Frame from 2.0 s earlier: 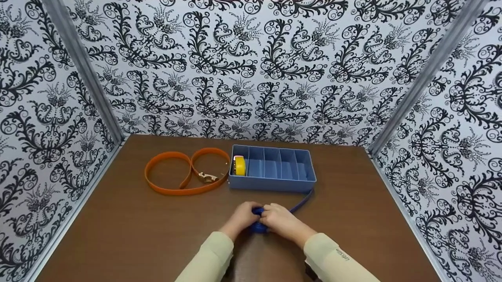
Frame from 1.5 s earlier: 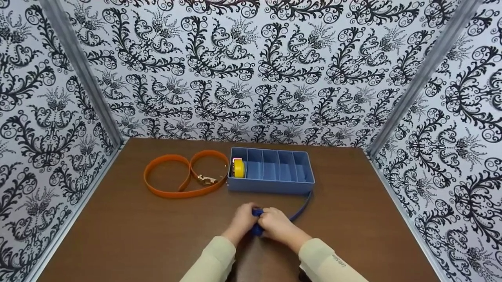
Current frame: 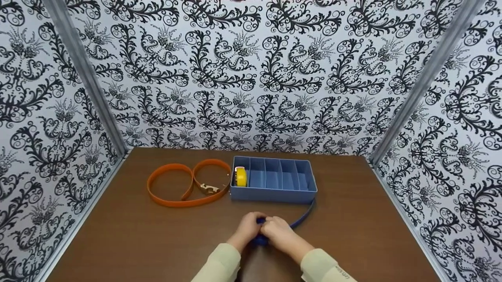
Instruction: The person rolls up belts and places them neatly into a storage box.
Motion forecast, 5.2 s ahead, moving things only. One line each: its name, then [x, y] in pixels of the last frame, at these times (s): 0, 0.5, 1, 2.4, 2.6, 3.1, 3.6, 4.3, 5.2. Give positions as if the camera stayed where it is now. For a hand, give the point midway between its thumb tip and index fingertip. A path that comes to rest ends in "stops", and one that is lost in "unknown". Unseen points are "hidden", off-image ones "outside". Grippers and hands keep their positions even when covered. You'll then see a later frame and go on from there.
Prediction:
right hand: [268, 237] [269, 238] [271, 241] [269, 243] [269, 243] [271, 241] [271, 246] stops

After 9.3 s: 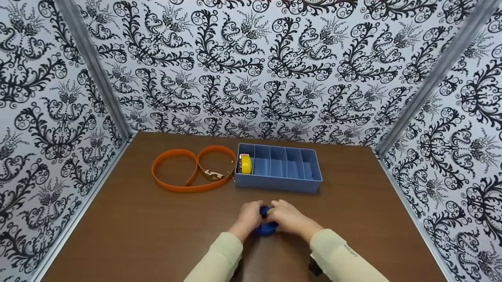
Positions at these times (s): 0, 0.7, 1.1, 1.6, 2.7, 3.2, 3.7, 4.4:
blue belt: [266, 222] [263, 221] [262, 221] [268, 225] [268, 209] [263, 188] [262, 163] [265, 162]
left hand: [263, 212] [260, 213] [261, 223] [265, 227] [262, 214] [259, 194] [260, 168] [264, 165]
right hand: [271, 230] [269, 231] [266, 231] [273, 234] [277, 201] [299, 192] stops

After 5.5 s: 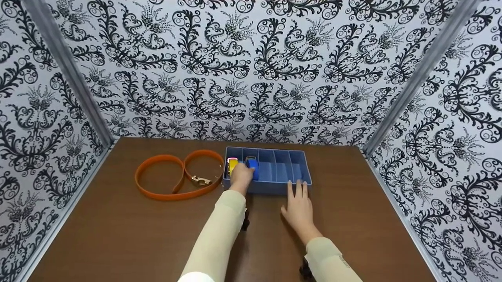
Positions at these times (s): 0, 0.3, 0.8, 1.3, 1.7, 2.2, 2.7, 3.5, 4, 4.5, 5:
left hand: [253, 172] [253, 171] [251, 170] [247, 168] [239, 173] [226, 180] [209, 189] [201, 187] [199, 190] [193, 195] [196, 204]
right hand: [288, 196] [288, 196] [287, 196] [288, 195] [287, 195] [284, 194] [284, 194] [285, 195] [285, 194] [262, 201] [244, 220]

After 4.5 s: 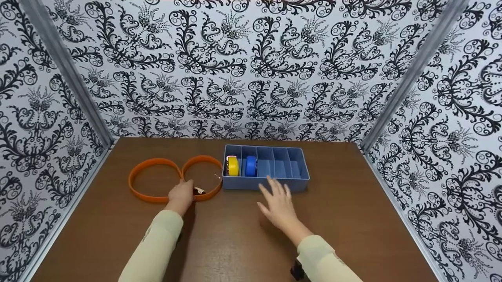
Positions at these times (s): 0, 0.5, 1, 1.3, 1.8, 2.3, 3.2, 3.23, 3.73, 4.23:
orange belt: [178, 180] [179, 184] [180, 189] [181, 193] [184, 200] [185, 205] [189, 203] [190, 203] [202, 205] [218, 205]
left hand: [193, 193] [196, 202] [195, 209] [197, 213] [201, 221] [197, 217] [190, 215] [190, 216] [204, 225] [217, 226]
right hand: [261, 197] [243, 216] [230, 223] [220, 225] [204, 231] [202, 228] [213, 229] [213, 229] [225, 228] [237, 230]

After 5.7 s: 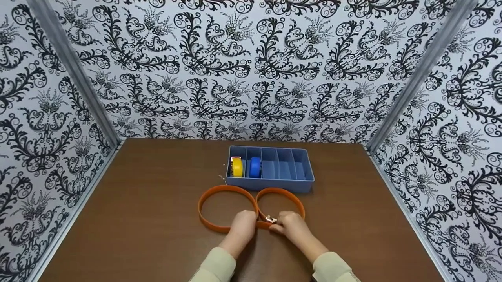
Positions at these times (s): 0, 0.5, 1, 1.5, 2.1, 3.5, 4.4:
orange belt: [253, 209] [257, 210] [258, 210] [259, 210] [259, 210] [262, 215] [267, 219]
right hand: [277, 232] [279, 231] [291, 225] [295, 223] [267, 223] [276, 224] [293, 225]

